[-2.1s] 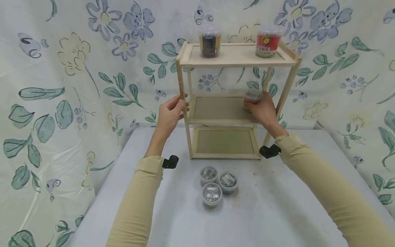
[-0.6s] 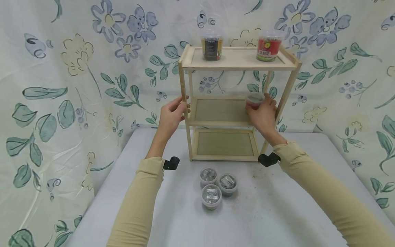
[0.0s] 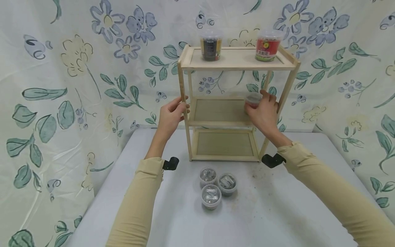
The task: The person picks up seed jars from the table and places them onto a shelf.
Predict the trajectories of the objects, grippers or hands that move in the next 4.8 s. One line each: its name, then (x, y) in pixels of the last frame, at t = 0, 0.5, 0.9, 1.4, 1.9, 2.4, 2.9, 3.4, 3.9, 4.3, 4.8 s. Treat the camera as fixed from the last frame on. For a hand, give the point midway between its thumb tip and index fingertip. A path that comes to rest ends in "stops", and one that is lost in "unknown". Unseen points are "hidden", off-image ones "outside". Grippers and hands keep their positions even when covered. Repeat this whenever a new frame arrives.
seed jar with green label: (227, 185) (227, 185) (227, 185) (227, 185) (227, 185) (227, 185) (228, 184) (229, 184) (231, 180) (232, 169) (231, 151)
right hand: (243, 98) (238, 107) (232, 127) (230, 149) (222, 171) (219, 181) (218, 182) (219, 181) (221, 177) (221, 167) (220, 149)

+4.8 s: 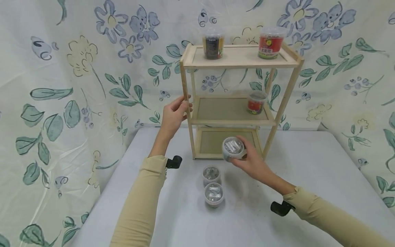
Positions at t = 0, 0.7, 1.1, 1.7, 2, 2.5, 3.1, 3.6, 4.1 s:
seed jar with green label: (233, 150) (225, 108) (222, 100) (214, 100) stops
right hand: (222, 148) (216, 104) (212, 97) (205, 97) (205, 98) (205, 97) (210, 97) (214, 98) (222, 99)

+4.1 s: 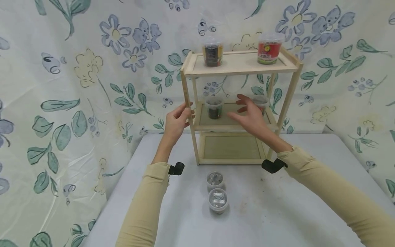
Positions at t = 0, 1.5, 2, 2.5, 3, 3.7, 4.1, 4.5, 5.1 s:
seed jar with red and green label: (218, 201) (218, 201) (218, 201) (218, 201) (222, 203) (232, 197) (242, 180) (245, 165) (236, 151)
right hand: (223, 105) (223, 175) (211, 198) (210, 200) (211, 202) (221, 195) (231, 179) (234, 166) (227, 152)

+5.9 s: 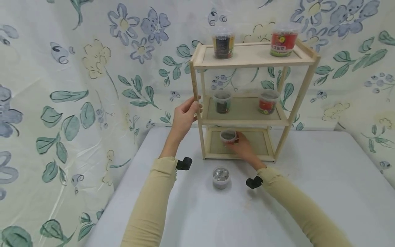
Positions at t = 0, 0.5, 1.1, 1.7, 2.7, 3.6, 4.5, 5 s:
seed jar with pale label: (221, 178) (221, 178) (221, 178) (221, 178) (221, 178) (221, 179) (231, 167) (247, 151)
right hand: (219, 138) (214, 138) (214, 140) (216, 141) (222, 148) (213, 174) (220, 164) (237, 148)

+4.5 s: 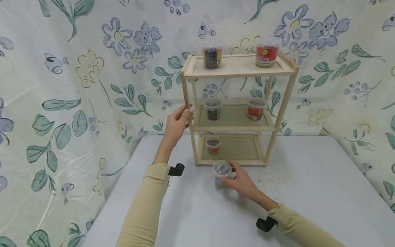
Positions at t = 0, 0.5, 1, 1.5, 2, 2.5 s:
seed jar with pale label: (223, 172) (237, 155) (245, 149) (247, 146) stops
right hand: (212, 169) (228, 153) (235, 147) (237, 144) (240, 142) (241, 142)

